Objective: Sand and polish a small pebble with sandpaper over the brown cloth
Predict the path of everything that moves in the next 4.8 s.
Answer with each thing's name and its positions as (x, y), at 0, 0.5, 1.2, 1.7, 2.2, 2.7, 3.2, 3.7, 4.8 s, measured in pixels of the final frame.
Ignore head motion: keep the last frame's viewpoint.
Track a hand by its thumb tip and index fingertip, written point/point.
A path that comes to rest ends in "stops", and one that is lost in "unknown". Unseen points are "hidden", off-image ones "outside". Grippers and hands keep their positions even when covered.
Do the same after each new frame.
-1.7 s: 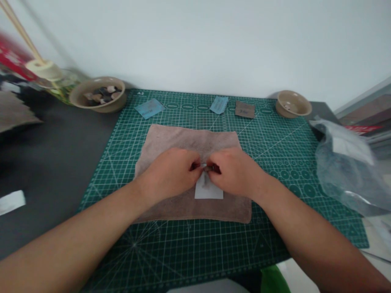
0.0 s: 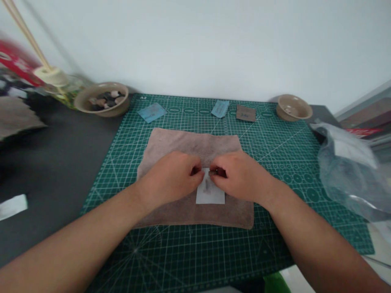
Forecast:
small brown pebble: (213, 173) (214, 176) (209, 180) (213, 175) (210, 185) (212, 174) (211, 176) (210, 179) (212, 175)
right hand: (214, 174)/(214, 178) (216, 175)/(217, 182) (211, 178)/(215, 186) (211, 176)/(216, 183) (211, 182)/(213, 189) (211, 177)/(215, 182) (212, 176)/(216, 183) (213, 177)/(216, 181) (214, 176)/(217, 179)

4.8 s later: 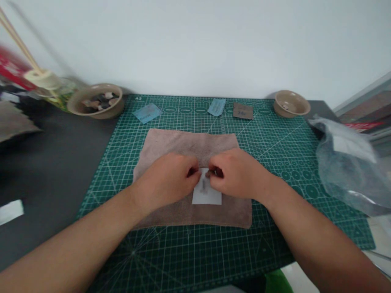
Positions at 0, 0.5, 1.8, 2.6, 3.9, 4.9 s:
small brown pebble: (209, 174) (206, 183) (208, 178) (212, 168) (209, 171) (212, 168)

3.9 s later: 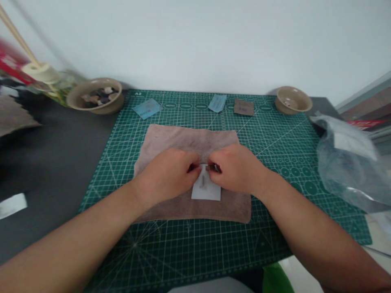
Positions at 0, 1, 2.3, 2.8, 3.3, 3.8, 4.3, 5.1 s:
small brown pebble: (209, 168) (212, 164) (213, 197) (212, 202) (211, 204) (213, 208) (213, 208) (211, 204)
white sandpaper square: (206, 184) (206, 183) (203, 167) stops
left hand: (197, 168)/(192, 177) (198, 168)/(192, 177) (220, 206)/(213, 192) (211, 208)/(219, 191) (211, 209)/(222, 191) (222, 214)/(224, 204) (224, 217)/(223, 198) (214, 213)/(222, 194)
right hand: (208, 172)/(213, 176) (213, 167)/(213, 171) (216, 190)/(204, 195) (221, 204)/(204, 196) (221, 214)/(208, 199) (222, 214)/(209, 204) (224, 214)/(209, 203) (220, 209)/(208, 200)

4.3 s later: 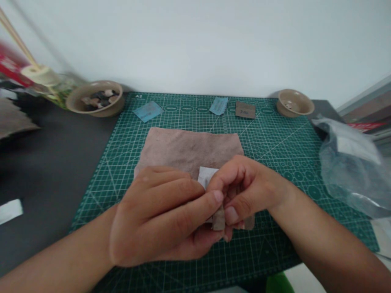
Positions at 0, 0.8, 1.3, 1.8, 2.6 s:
small brown pebble: (219, 218) (216, 213) (192, 146) (195, 152) (201, 154)
white sandpaper square: (206, 176) (206, 176) (206, 176) (209, 188) (240, 156)
brown cloth: (192, 161) (192, 161) (192, 161) (192, 161) (200, 178)
left hand: (229, 228)/(229, 208) (219, 222)/(228, 202) (201, 157)/(201, 141) (201, 161)/(200, 153) (210, 164)/(204, 155)
right hand: (230, 225)/(214, 213) (226, 220)/(213, 209) (201, 167)/(207, 151) (203, 199)/(197, 166) (227, 148)/(233, 148)

